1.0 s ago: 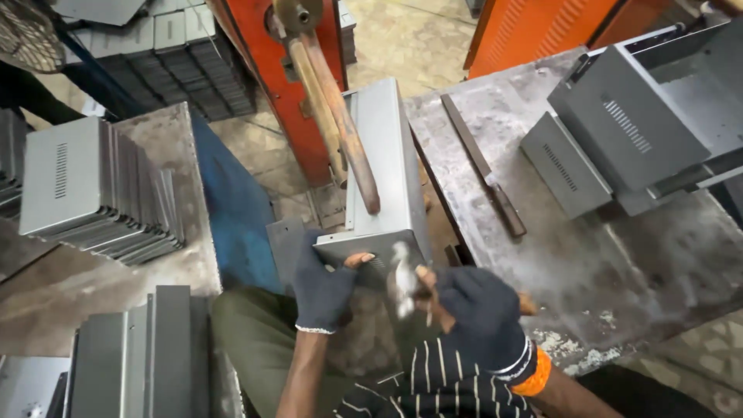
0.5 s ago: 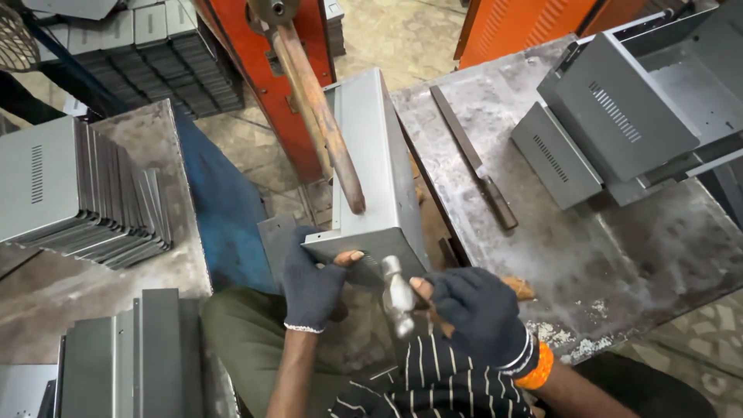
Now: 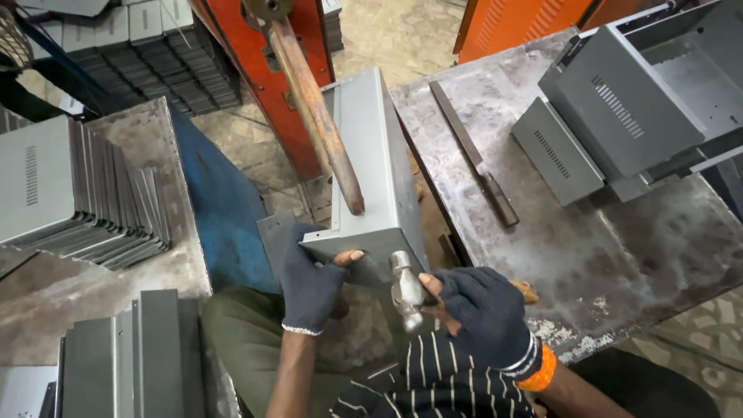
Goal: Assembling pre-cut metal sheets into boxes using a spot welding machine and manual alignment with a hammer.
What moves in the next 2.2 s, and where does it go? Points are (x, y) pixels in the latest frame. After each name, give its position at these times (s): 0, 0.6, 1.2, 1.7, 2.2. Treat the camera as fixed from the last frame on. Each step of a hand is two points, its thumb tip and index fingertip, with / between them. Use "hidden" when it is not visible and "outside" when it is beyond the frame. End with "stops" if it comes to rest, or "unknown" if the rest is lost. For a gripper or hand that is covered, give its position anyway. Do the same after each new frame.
gray sheet-metal box: (368, 180) (372, 179) (369, 191) (369, 186) (394, 126)
ball-peen hammer with wooden handle: (450, 293) (462, 264) (483, 208) (483, 204) hidden
left hand: (359, 251)/(327, 237) (364, 253)/(327, 241) (344, 251)/(275, 222) (313, 234)/(312, 211) (341, 235)/(314, 198)
right hand: (439, 309)/(425, 270) (452, 287)/(440, 261) (468, 203)/(461, 190) (421, 210)/(391, 211) (464, 147)/(438, 139)

